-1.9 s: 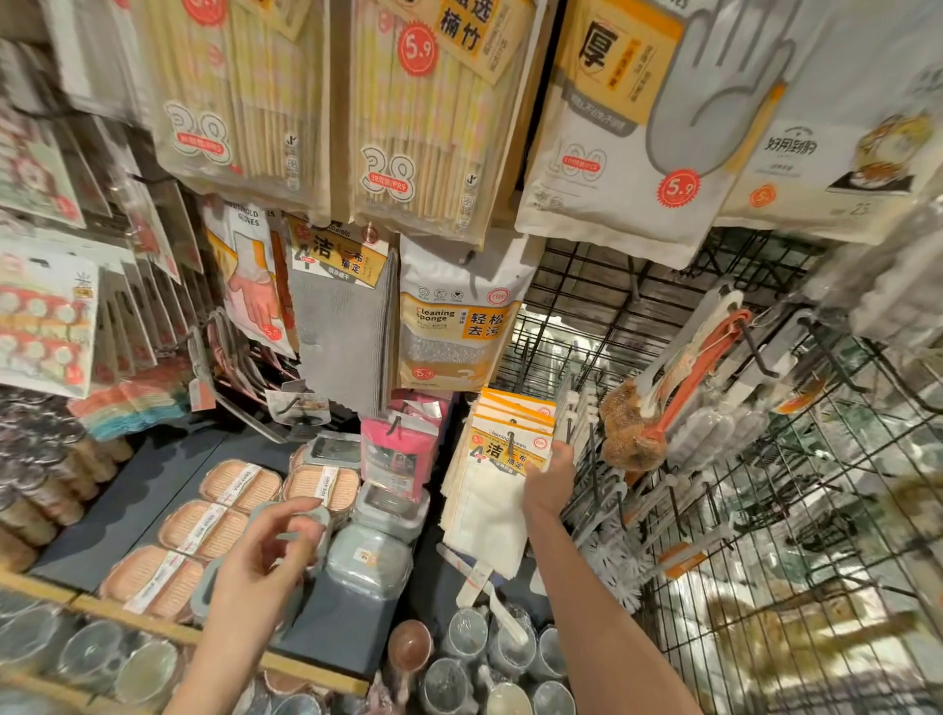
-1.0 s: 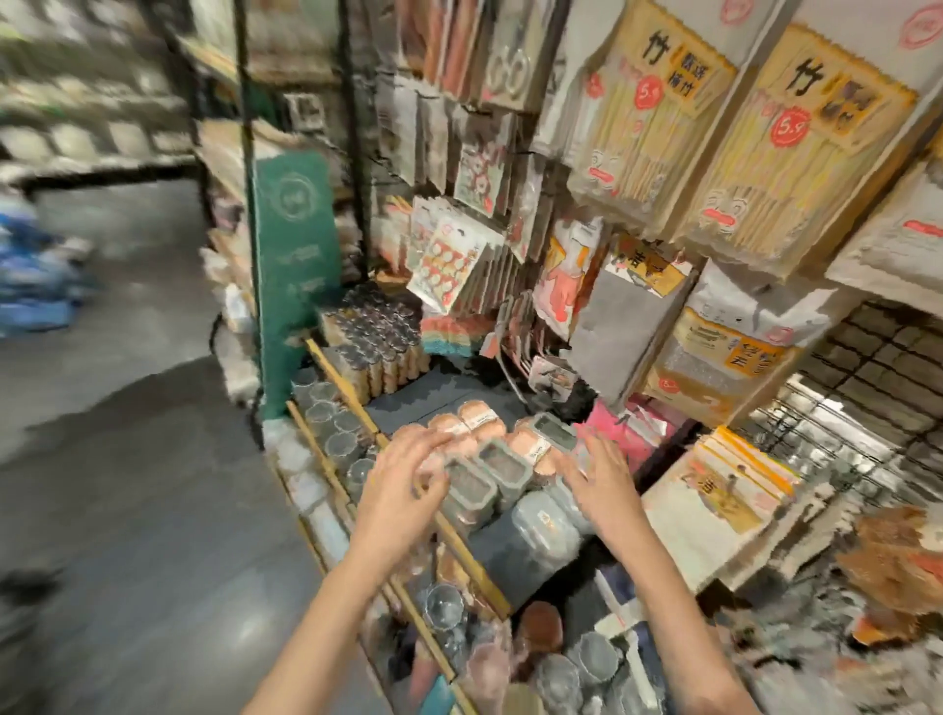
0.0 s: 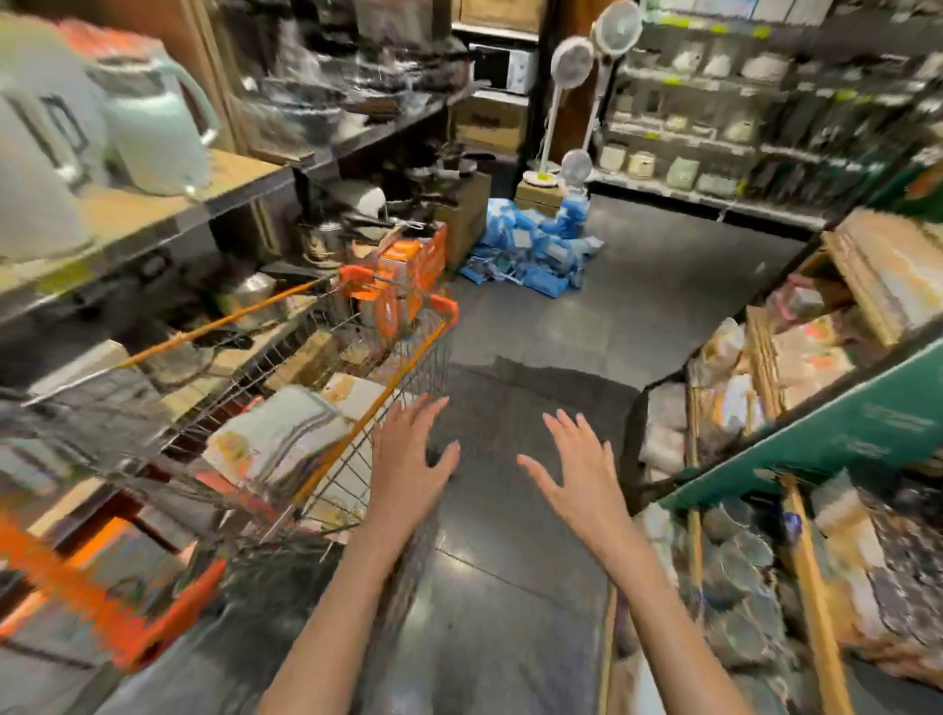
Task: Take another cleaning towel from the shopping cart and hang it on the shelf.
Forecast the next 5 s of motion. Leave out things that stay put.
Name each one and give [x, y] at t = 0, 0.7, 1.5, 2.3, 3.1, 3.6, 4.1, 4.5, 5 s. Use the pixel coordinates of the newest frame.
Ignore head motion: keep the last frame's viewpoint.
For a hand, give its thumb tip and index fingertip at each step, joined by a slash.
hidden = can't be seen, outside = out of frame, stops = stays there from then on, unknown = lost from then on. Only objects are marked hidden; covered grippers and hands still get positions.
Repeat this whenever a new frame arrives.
white cleaning towel pack with yellow label: [358, 401] [358, 401] [358, 401] [366, 404] [341, 390] [355, 462] [358, 463] stops
left hand: [455, 442]/[443, 405] [385, 326]/[355, 317] [328, 364]/[305, 369] [322, 384]/[295, 387] [295, 405]/[260, 399] [319, 498]/[291, 491] [335, 487]/[282, 502] [335, 489]/[285, 497] [339, 490]/[290, 495]
right hand: [517, 455]/[543, 410] [417, 304]/[411, 301] [350, 374]/[352, 358] [356, 397]/[353, 385] [330, 405]/[307, 395] [333, 477]/[310, 488] [332, 493]/[303, 496] [341, 488]/[310, 499] [346, 490]/[321, 500]

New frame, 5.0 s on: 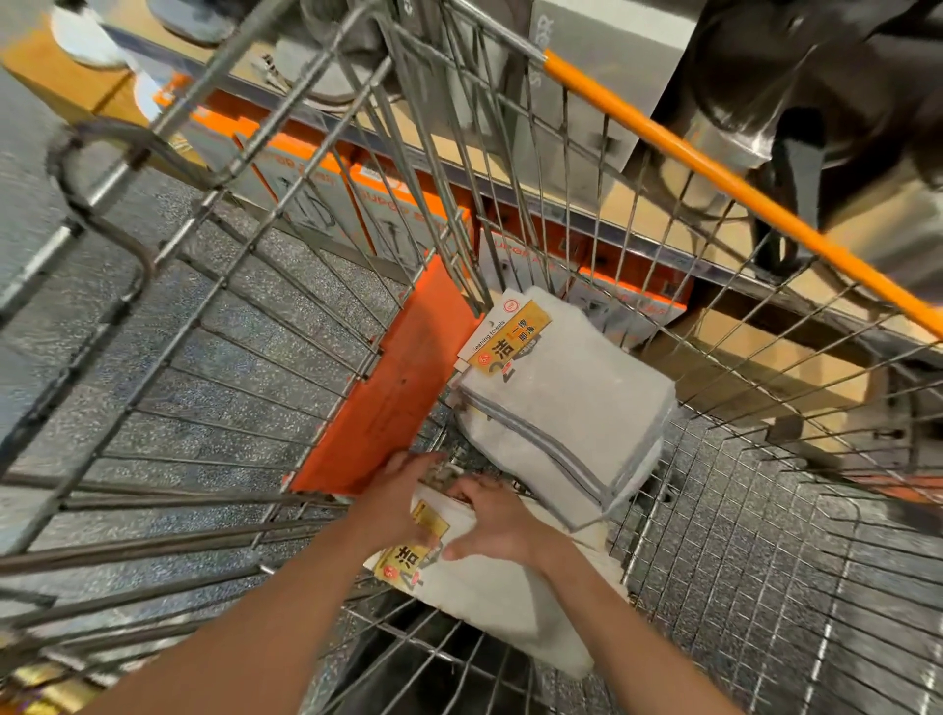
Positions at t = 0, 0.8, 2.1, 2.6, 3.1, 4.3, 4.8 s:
white cleaning towel pack with yellow label: [497, 582] [492, 592] [739, 588] hidden hidden hidden hidden
left hand: [438, 544]/[444, 446] [435, 547]/[438, 451] [720, 426]/[699, 222] unknown
right hand: [434, 559]/[443, 494] [440, 559]/[449, 493] [732, 483]/[722, 372] unknown

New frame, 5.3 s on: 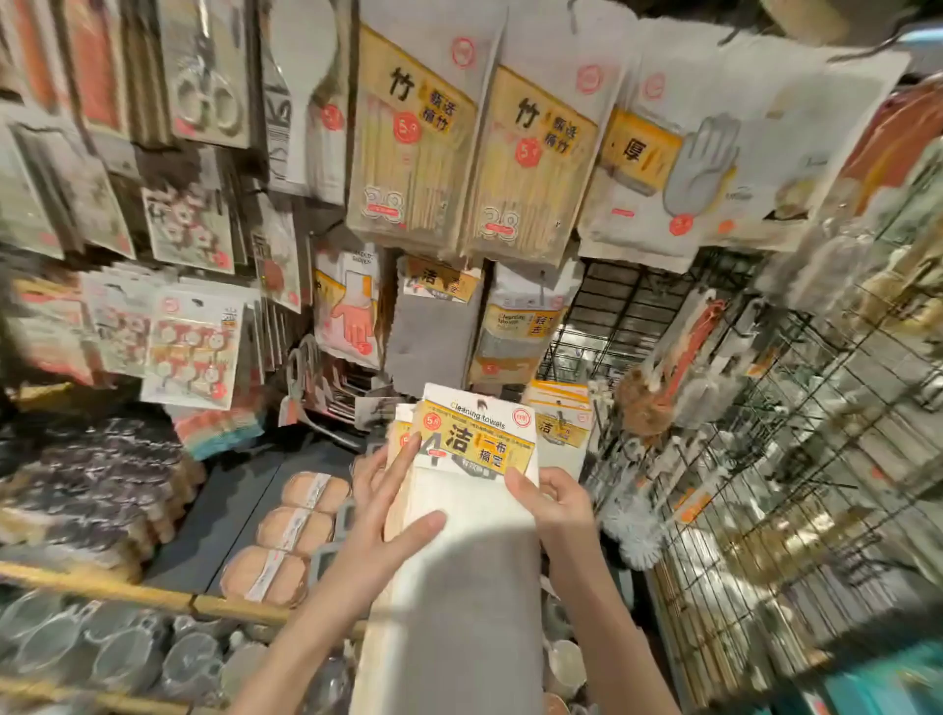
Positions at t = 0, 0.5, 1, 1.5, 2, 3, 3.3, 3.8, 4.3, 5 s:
white cleaning towel pack with yellow label: hidden [773, 399] [781, 421] [643, 443] [623, 420] [611, 411] [611, 407] [657, 369] stops
white cleaning towel pack with yellow label: hidden [539, 492] [582, 488] [545, 464] [542, 456] [556, 450] [557, 445] [566, 469] [573, 493] [561, 505]
left hand: [449, 521]/[418, 431] [580, 484]/[551, 418] [589, 482]/[557, 440] [518, 453]/[508, 405] [511, 455]/[495, 407] [529, 456]/[516, 408] [529, 450]/[514, 407] [526, 460]/[522, 416] [554, 466]/[507, 404] [533, 448]/[481, 401]
right hand: [499, 479]/[512, 489] [621, 450]/[631, 460] [620, 444]/[613, 441] [594, 450]/[593, 444] [585, 433]/[593, 427] [577, 429]/[592, 433] [577, 423]/[591, 427] [584, 425]/[580, 428] [553, 447]/[564, 431] [571, 446]/[583, 423]

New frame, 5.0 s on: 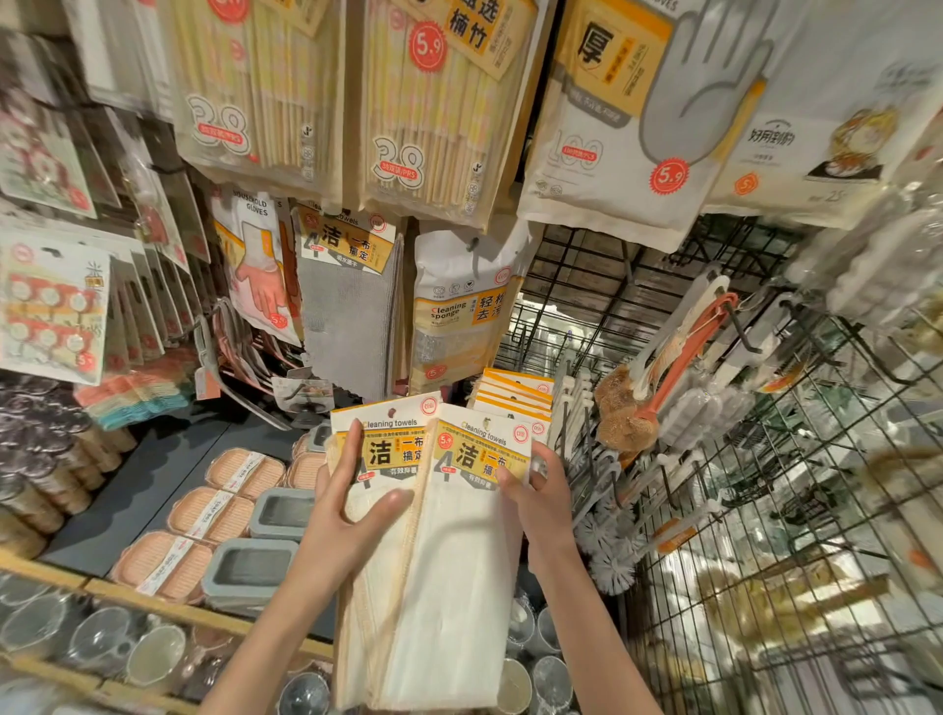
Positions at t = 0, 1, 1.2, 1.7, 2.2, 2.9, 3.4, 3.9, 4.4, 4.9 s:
white cleaning towel pack with yellow label: [457, 560] [492, 516] [487, 508] [490, 488] [514, 434] [514, 434] hidden hidden hidden hidden
white cleaning towel pack with yellow label: [376, 553] [383, 527] [383, 523] [391, 533] [419, 546] [431, 543] [462, 545] [486, 531] [490, 522] [490, 510]
white cleaning towel pack with yellow label: hidden hidden hidden hidden hidden [362, 578] [377, 545] [377, 523] [388, 518] [392, 513]
left hand: [408, 492]/[358, 415] [371, 485]/[335, 404] [371, 485]/[333, 407] [375, 490]/[333, 410] [403, 502]/[362, 417] [409, 503]/[364, 419] [373, 481]/[347, 411] [360, 465]/[330, 398] [363, 460]/[333, 396] [368, 458]/[339, 392]
right hand: [497, 473]/[518, 444] [518, 467]/[540, 451] [522, 458]/[538, 442] [523, 457]/[542, 440] [455, 444]/[465, 439] [450, 466]/[476, 447] [500, 481]/[515, 459] [524, 475]/[541, 463] [521, 480]/[536, 472] [526, 463]/[540, 463]

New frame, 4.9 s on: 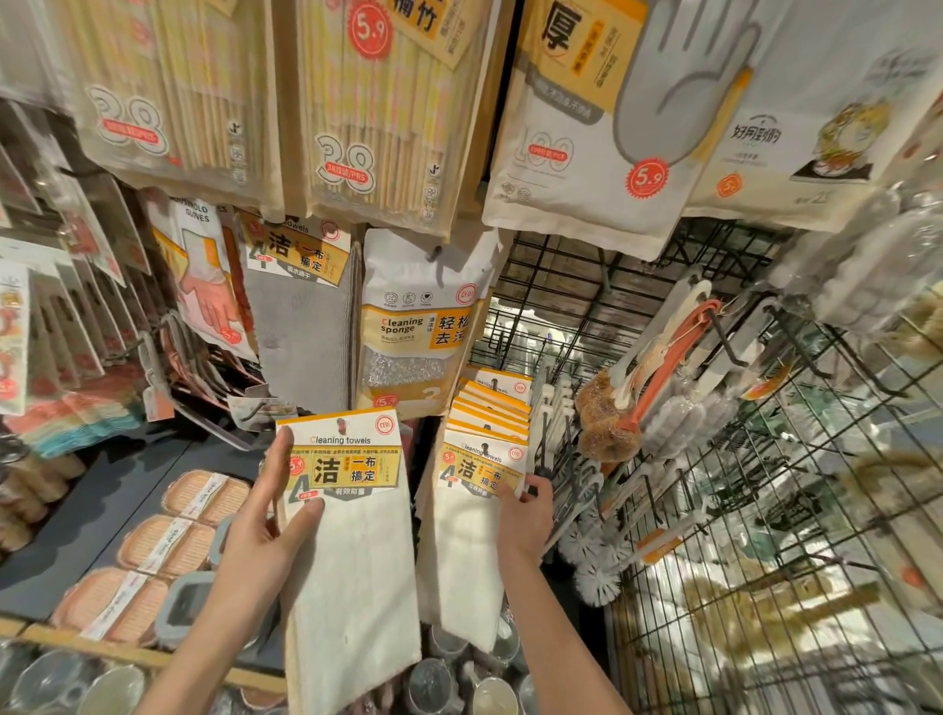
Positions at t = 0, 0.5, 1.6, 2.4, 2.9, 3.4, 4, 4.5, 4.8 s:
white cleaning towel pack with yellow label: [467, 534] [474, 505] [487, 440] [487, 440] hidden hidden hidden hidden hidden
white cleaning towel pack with yellow label: [351, 557] [360, 556] [407, 598] [471, 558] [474, 507] [470, 499] [487, 523] hidden hidden
left hand: [324, 494]/[288, 422] [331, 492]/[300, 421] [394, 524]/[376, 454] [453, 512]/[458, 454] [460, 499]/[459, 435] [471, 491]/[468, 430] [357, 591]/[335, 532] unknown
right hand: [504, 481]/[519, 481] [509, 465]/[520, 459] [452, 510]/[470, 460] [514, 498]/[514, 463] [506, 481]/[514, 443] [496, 485]/[511, 438] [365, 569]/[382, 500] outside unknown

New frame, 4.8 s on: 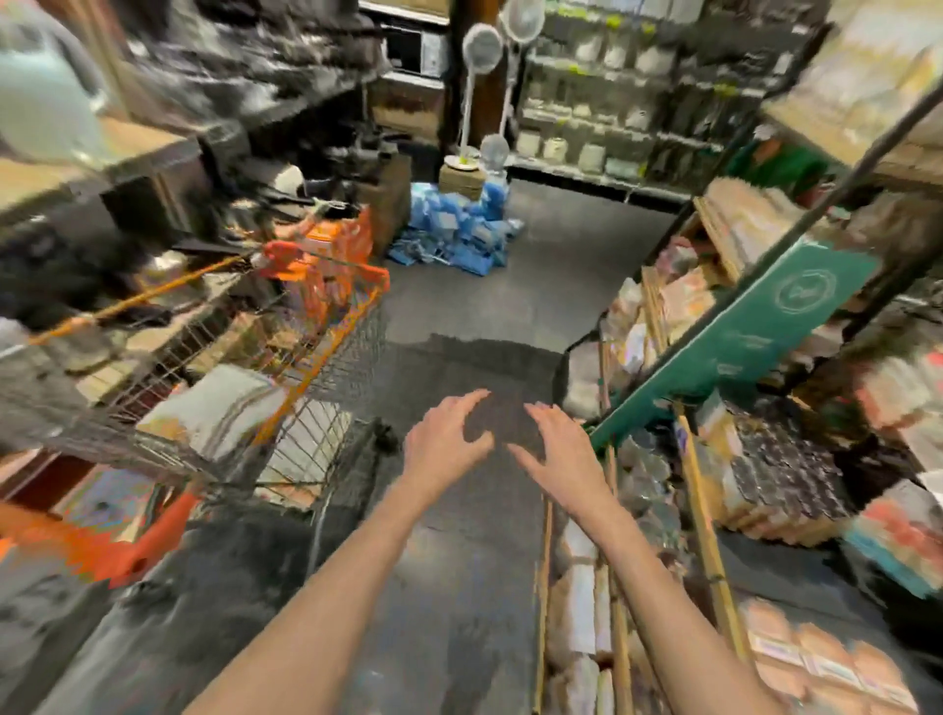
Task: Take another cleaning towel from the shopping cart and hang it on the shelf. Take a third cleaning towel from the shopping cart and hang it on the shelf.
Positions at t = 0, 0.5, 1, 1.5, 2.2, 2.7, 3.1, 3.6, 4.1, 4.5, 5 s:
bunch of white cleaning towel packs: [305, 454] [305, 454] [305, 454] [305, 454] [308, 451] [314, 450] [296, 434] [207, 322] [166, 206] [155, 210] [221, 272]
left hand: [490, 433]/[488, 388] [334, 356]/[320, 325] [269, 354]/[237, 339] [247, 405]/[203, 393] [238, 432]/[196, 424] [240, 438]/[198, 434] [227, 427]/[182, 422] [163, 326]/[89, 307] [135, 200]/[63, 173] [124, 187]/[80, 168] [172, 223]/[141, 198]
right hand: [508, 444]/[527, 402] [353, 361]/[359, 328] [295, 331]/[280, 312] [262, 412]/[227, 408] [278, 470]/[250, 474] [289, 467]/[271, 474] [269, 444]/[247, 454] [176, 328]/[158, 322] [120, 180]/[95, 189] [111, 171]/[84, 177] [205, 214]/[211, 192]

